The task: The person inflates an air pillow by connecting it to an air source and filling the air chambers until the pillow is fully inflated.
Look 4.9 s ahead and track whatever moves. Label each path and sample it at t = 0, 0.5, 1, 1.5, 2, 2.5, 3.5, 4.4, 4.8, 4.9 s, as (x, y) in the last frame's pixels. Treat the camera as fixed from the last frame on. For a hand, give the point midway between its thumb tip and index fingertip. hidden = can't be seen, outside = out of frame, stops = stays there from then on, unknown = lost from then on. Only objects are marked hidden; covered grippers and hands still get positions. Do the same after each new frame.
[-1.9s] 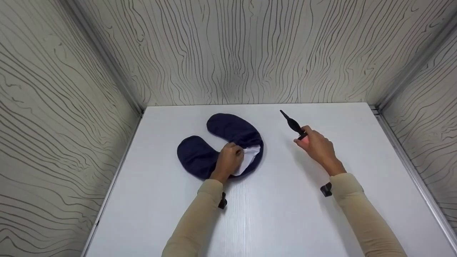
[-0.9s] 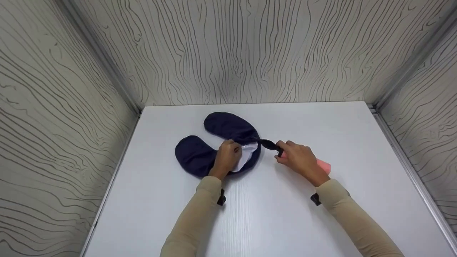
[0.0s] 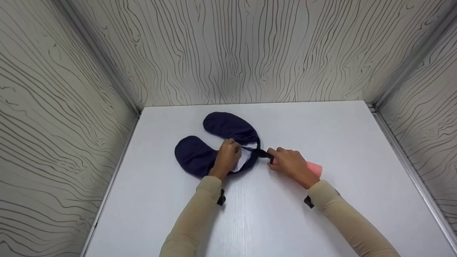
left hand: (246, 154) (246, 157) (244, 159) (243, 160) (243, 159) (243, 156) (239, 163) (238, 165) (239, 161) (239, 159)

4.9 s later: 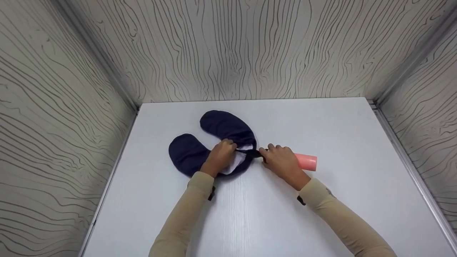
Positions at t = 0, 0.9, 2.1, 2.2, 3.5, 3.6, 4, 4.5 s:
navy U-shaped inflatable neck pillow: (230, 136) (223, 139) (220, 142) (218, 141) (217, 144) (217, 144) (214, 143) (211, 144)
pink hand pump with black nozzle: (280, 158) (275, 151) (275, 149) (279, 149) (266, 150) (266, 149) (272, 148) (281, 146)
left hand: (239, 156) (255, 152) (253, 155) (251, 154) (250, 155) (250, 155) (248, 154) (246, 154)
right hand: (270, 162) (272, 157) (274, 156) (278, 155) (266, 155) (266, 155) (273, 154) (282, 152)

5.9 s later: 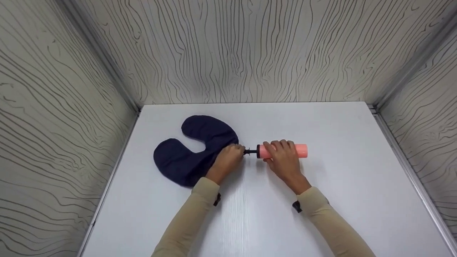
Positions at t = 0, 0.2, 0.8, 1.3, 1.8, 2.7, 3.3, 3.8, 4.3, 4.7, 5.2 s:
pink hand pump with black nozzle: (269, 151) (266, 152) (280, 149) (273, 151) (267, 150) (271, 151) (269, 150) (279, 151) (268, 154) (278, 152) (274, 154)
right hand: (270, 157) (266, 157) (283, 154) (274, 155) (268, 156) (271, 156) (271, 156) (282, 157) (268, 159) (279, 158) (276, 160)

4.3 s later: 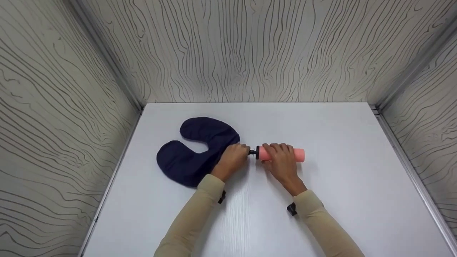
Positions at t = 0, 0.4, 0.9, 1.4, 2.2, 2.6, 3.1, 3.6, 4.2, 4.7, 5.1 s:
navy U-shaped inflatable neck pillow: (216, 151) (211, 149) (211, 150) (216, 151) (212, 150) (216, 151) (206, 148) (214, 152) stops
pink hand pump with black nozzle: (269, 153) (279, 151) (275, 154) (271, 153) (275, 150) (268, 150) (281, 150) (272, 154) (278, 152) (272, 155) (269, 153)
left hand: (250, 159) (246, 156) (247, 159) (251, 158) (247, 155) (250, 156) (242, 153) (249, 159) (246, 156) (246, 161) (248, 160)
right hand: (269, 158) (281, 157) (277, 159) (272, 157) (275, 155) (268, 154) (283, 156) (271, 158) (280, 158) (271, 160) (270, 159)

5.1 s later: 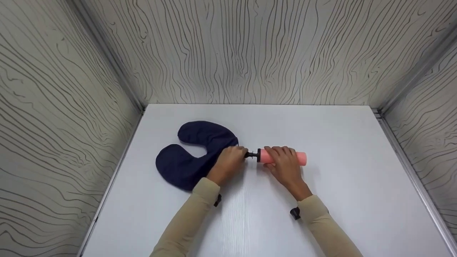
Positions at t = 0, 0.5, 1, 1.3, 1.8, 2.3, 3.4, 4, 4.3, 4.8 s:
pink hand pump with black nozzle: (270, 156) (285, 157) (267, 158) (272, 156) (279, 159) (266, 154) (267, 154) (280, 154) (279, 155) (268, 155)
right hand: (271, 162) (287, 163) (267, 163) (273, 162) (281, 164) (267, 160) (267, 160) (284, 160) (282, 161) (268, 161)

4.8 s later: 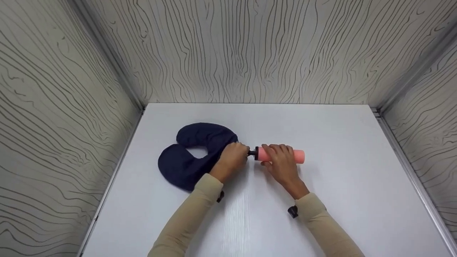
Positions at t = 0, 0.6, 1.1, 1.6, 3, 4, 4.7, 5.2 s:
navy U-shaped inflatable neck pillow: (215, 153) (207, 151) (215, 154) (209, 152) (204, 151) (209, 152) stops
pink hand pump with black nozzle: (268, 154) (285, 153) (270, 155) (277, 155) (286, 154) (274, 152) (269, 151) (273, 153)
right hand: (268, 160) (287, 159) (271, 160) (279, 160) (288, 161) (277, 158) (269, 157) (275, 160)

